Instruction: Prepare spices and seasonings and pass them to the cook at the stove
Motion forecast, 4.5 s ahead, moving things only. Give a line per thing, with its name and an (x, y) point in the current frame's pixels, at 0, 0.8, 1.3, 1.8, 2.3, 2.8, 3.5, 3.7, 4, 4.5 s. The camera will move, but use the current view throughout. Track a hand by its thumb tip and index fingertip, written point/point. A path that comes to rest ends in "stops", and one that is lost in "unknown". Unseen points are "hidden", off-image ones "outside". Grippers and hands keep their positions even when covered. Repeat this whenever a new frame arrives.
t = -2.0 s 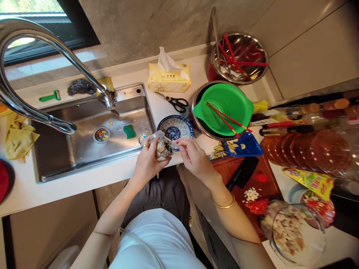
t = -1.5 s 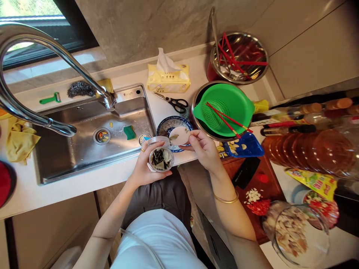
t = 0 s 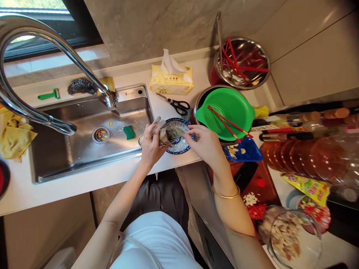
bay leaf jar lid: (159, 126) (156, 126) (159, 128) (155, 126) (156, 125) (156, 126) (154, 128) (155, 131) (154, 133) (157, 133)
dried bay leaves: (174, 134) (171, 134) (175, 136) (181, 131) (178, 135) stops
left hand: (169, 142)/(163, 125) (167, 140)/(162, 126) (171, 142)/(164, 127) (169, 141)/(160, 125) (170, 140)/(162, 125) (171, 141)/(162, 125) (169, 142)/(159, 127) (169, 145)/(160, 131) stops
right hand: (186, 134)/(183, 136) (189, 138)/(188, 142) (180, 134)/(178, 126) (189, 130)/(189, 125) (187, 134)/(184, 130) (184, 135)/(183, 134) (181, 138)/(180, 135) (173, 144)/(172, 140) (177, 143)/(175, 141) (178, 141)/(174, 139)

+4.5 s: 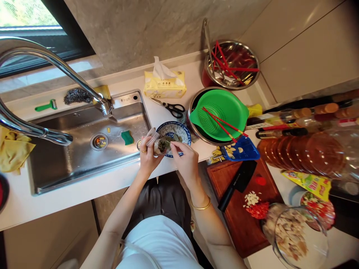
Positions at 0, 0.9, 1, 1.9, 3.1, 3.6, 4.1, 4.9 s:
clear jar of bay leaves: (161, 146) (161, 148) (160, 148) (157, 153) (159, 159) (167, 179) (186, 196) (212, 186)
bay leaf jar lid: (151, 138) (153, 139) (153, 139) (162, 140) (162, 158) (170, 181) (193, 195) (219, 184)
left hand: (165, 150)/(155, 138) (166, 152)/(157, 139) (166, 152)/(156, 139) (166, 163)/(159, 143) (170, 163)/(162, 144) (179, 200)/(179, 165) (198, 217)/(205, 182) (211, 191)/(213, 174)
right hand: (172, 145)/(169, 142) (168, 143)/(166, 143) (168, 143)/(167, 141) (176, 138)/(174, 129) (167, 167)/(157, 156) (192, 174)/(171, 150) (200, 204)/(193, 178) (222, 188)/(219, 168)

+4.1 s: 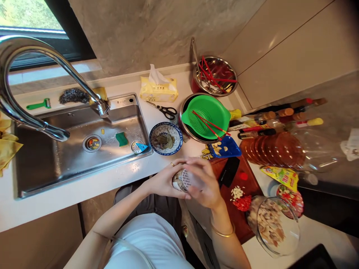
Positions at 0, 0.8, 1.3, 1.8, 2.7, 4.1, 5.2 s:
clear jar of bay leaves: (180, 182) (201, 176) (251, 200) (314, 215) hidden hidden hidden
bay leaf jar lid: (186, 179) (208, 172) (259, 204) (319, 211) hidden hidden hidden
clear jar of peppercorns: hidden hidden hidden hidden hidden (239, 190) (186, 184)
peppercorn jar lid: hidden hidden hidden hidden hidden (265, 195) (196, 184)
left hand: (191, 200)/(195, 170) (201, 181)/(202, 166) (246, 208)/(243, 191) (314, 224)/(321, 203) (285, 214)/(294, 209) (232, 196)/(238, 172) (188, 201)/(195, 171)
right hand: (192, 185)/(186, 164) (210, 175)/(207, 159) (263, 213)/(261, 193) unknown

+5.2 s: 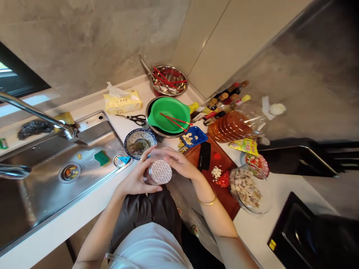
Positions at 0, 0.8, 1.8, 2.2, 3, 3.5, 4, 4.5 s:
clear jar of peppercorns: (155, 174) (152, 169) (139, 157) (138, 155) (132, 157) (122, 157) (146, 166) (165, 172)
peppercorn jar lid: (162, 171) (158, 162) (141, 148) (137, 146) (131, 148) (110, 151) (144, 153) (168, 159)
left hand: (162, 189)/(163, 161) (162, 179)/(157, 158) (140, 164)/(143, 152) (132, 160)/(137, 147) (128, 160)/(131, 148) (130, 160)/(120, 148) (154, 180)/(151, 158) (169, 191)/(173, 168)
right hand: (165, 158)/(154, 150) (170, 169)/(161, 167) (156, 151)/(150, 148) (144, 148)/(142, 146) (139, 153)/(139, 146) (147, 142)/(142, 139) (156, 153)/(141, 148) (179, 155)/(168, 151)

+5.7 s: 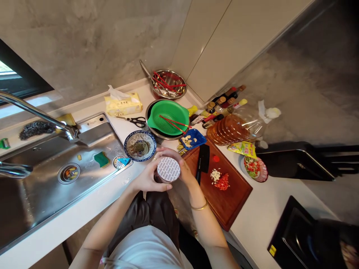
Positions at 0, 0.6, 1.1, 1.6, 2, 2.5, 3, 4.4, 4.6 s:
clear jar of peppercorns: (164, 173) (175, 175) (184, 161) (210, 143) (137, 150) (106, 156) (131, 158) hidden hidden
peppercorn jar lid: (169, 169) (184, 172) (189, 156) (165, 148) (143, 142) (109, 149) (136, 151) hidden hidden
left hand: (173, 187)/(173, 164) (178, 189)/(184, 174) (185, 168)/(187, 152) (214, 155)/(216, 140) (145, 153)/(139, 136) (114, 162)/(111, 142) (139, 167)/(131, 144) unknown
right hand: (183, 161)/(164, 150) (178, 185)/(168, 171) (184, 155)/(187, 152) (221, 144)/(219, 134) (136, 140)/(146, 136) (94, 150)/(108, 134) (126, 154)/(138, 146) (242, 114)/(242, 110) (253, 111)/(253, 106)

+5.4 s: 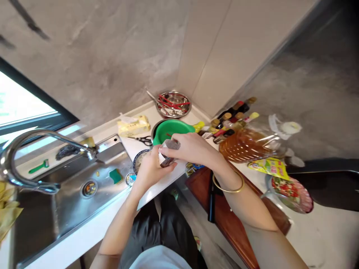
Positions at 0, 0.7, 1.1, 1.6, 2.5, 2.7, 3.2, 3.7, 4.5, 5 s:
clear jar of star anise: (166, 155) (96, 183) (88, 197) (78, 216) (104, 179) (106, 178) (104, 180) (109, 181) (108, 186) (107, 190)
star anise jar lid: (172, 145) (97, 175) (70, 182) (75, 192) (100, 169) (101, 168) (98, 169) (106, 171) (107, 172) (103, 177)
left hand: (175, 162)/(166, 147) (101, 198)/(107, 179) (91, 224)/(96, 184) (88, 218)/(78, 191) (109, 184)/(102, 168) (112, 183)/(104, 168) (112, 183)/(101, 169) (115, 186)/(109, 170) (118, 196)/(112, 175) (114, 191)/(105, 176)
right hand: (160, 149)/(176, 150) (84, 193)/(94, 169) (71, 184)/(72, 176) (57, 216)/(53, 211) (100, 183)/(100, 178) (106, 180)/(109, 173) (128, 165)/(129, 160) (109, 178)/(109, 178) (135, 161)/(135, 156) (105, 189)/(101, 185)

